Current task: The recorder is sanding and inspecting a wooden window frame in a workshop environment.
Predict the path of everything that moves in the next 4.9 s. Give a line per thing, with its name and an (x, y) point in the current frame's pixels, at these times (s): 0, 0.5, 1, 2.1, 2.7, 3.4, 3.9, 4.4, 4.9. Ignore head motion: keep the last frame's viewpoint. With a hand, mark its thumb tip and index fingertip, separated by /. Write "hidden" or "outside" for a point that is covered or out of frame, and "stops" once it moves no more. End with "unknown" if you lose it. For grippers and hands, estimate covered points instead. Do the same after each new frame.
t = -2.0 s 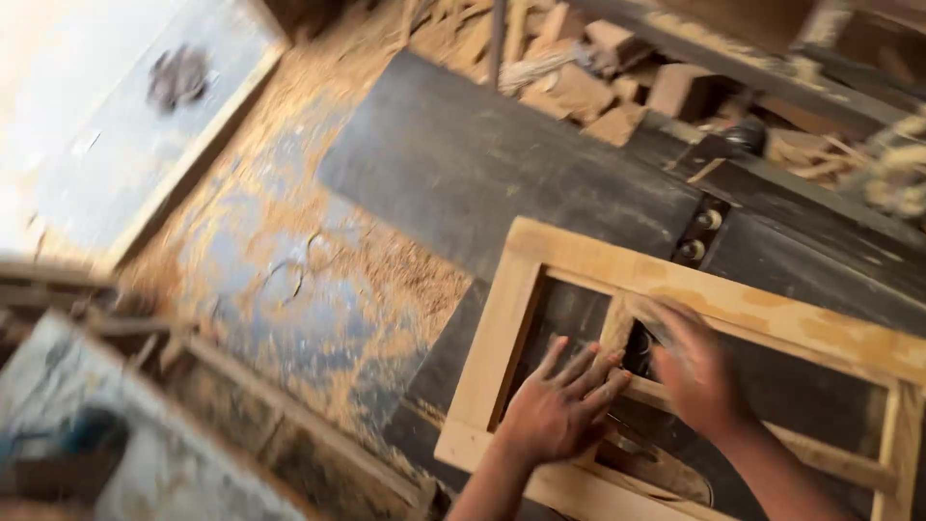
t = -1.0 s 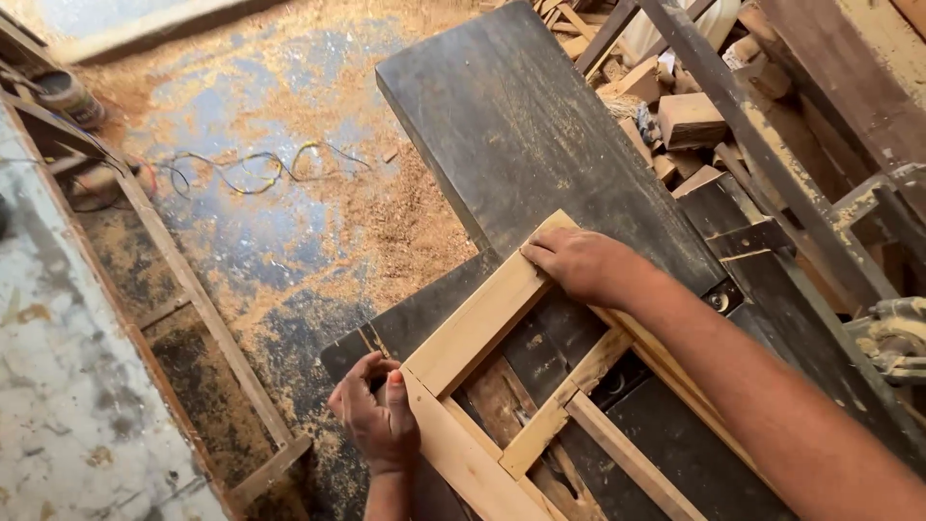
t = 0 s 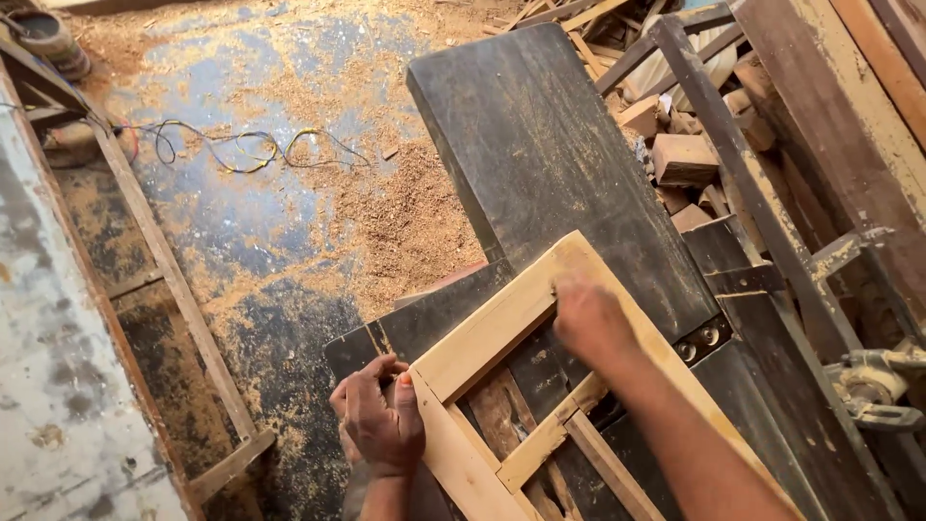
small metal putty scraper: (561, 282) (550, 305) (560, 269) (507, 301) (501, 334) (557, 281) (448, 353) (512, 419) (613, 418)
left hand: (404, 374)/(392, 357) (403, 374)/(395, 359) (405, 373)/(399, 357) (408, 371)/(402, 354) (409, 369)/(405, 354) (408, 373)/(406, 352) (408, 370)/(409, 350) (471, 405)/(423, 364) outside/(479, 485)
right hand: (576, 300)/(570, 292) (584, 326)/(545, 303) (576, 288)/(564, 273) (546, 320)/(509, 304) (531, 343)/(499, 323) (563, 287)/(545, 276) (456, 377)/(453, 353) (546, 439)/(512, 402) (621, 453)/(623, 415)

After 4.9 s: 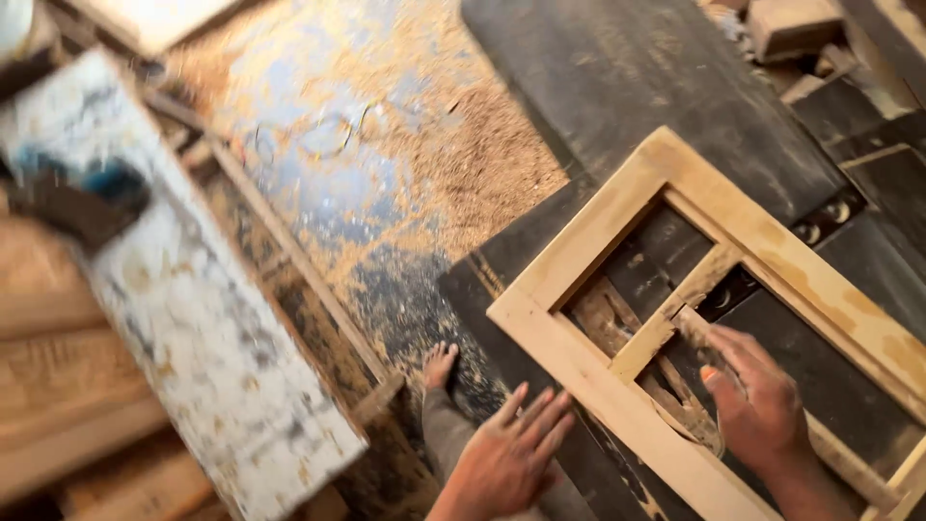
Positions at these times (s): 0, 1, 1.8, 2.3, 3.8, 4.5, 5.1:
small metal putty scraper: (700, 336) (534, 363) (550, 385) (472, 291) (502, 330) (473, 326) (442, 317)
left hand: (566, 482)/(568, 411) (388, 375)/(414, 364) (434, 321)/(478, 262) (435, 318)/(487, 263) (428, 309)/(482, 258) stops
right hand: (713, 368)/(711, 331) (509, 394)/(534, 364) (536, 400)/(544, 387) (444, 318)/(468, 296) (482, 341)/(508, 332) (456, 355)/(469, 325) (416, 338)/(442, 315)

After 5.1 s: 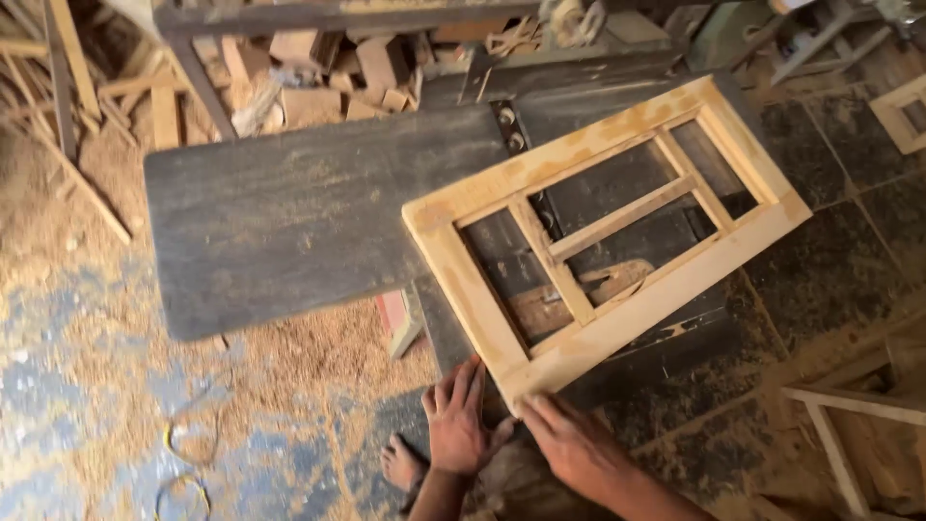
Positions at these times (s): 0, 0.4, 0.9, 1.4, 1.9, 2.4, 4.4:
small metal putty scraper: (524, 404) (547, 361) (506, 374) (520, 364) (516, 360) (540, 361) (638, 207)
left hand: (511, 415)/(478, 353) (511, 419)/(477, 358) (514, 409)/(476, 351) (511, 416)/(477, 359) (506, 410)/(481, 356) (517, 415)/(484, 353) (502, 443)/(464, 423)
right hand: (541, 433)/(521, 404) (555, 391)/(550, 378) (529, 409)/(505, 379) (535, 401)/(519, 367) (515, 384)/(509, 366) (544, 386)/(546, 366) (668, 224)/(634, 205)

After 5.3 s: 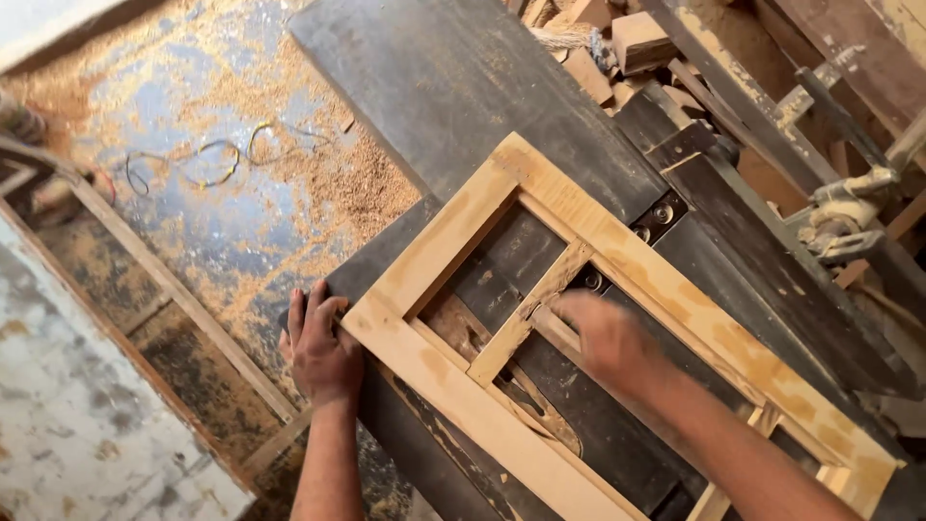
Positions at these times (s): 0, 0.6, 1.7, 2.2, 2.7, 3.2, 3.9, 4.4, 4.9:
small metal putty scraper: (550, 305) (526, 314) (827, 512) outside outside outside outside outside (790, 396)
right hand: (576, 329)/(547, 307) (555, 350)/(525, 324) outside/(817, 484) outside outside outside/(925, 465) outside outside unknown

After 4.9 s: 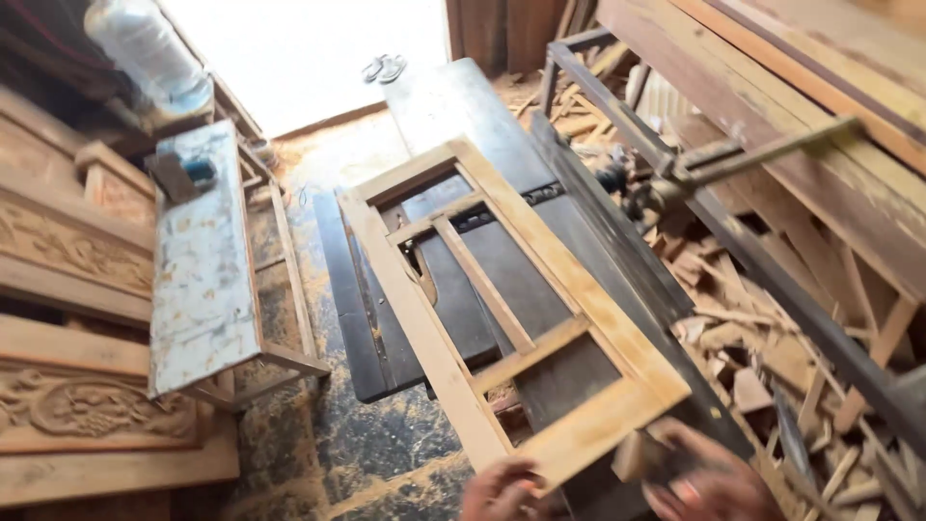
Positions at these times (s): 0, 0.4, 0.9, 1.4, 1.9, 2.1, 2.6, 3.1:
small metal putty scraper: (656, 384) (484, 219) (459, 211) (461, 204) (462, 193) (457, 188) (481, 210) (487, 192)
left hand: (528, 486)/(534, 466) (416, 316)/(395, 302) (426, 293)/(398, 276) (409, 295)/(379, 277) (412, 284)/(381, 265) (414, 267)/(386, 251) (397, 191)/(374, 170) (382, 174)/(383, 178)

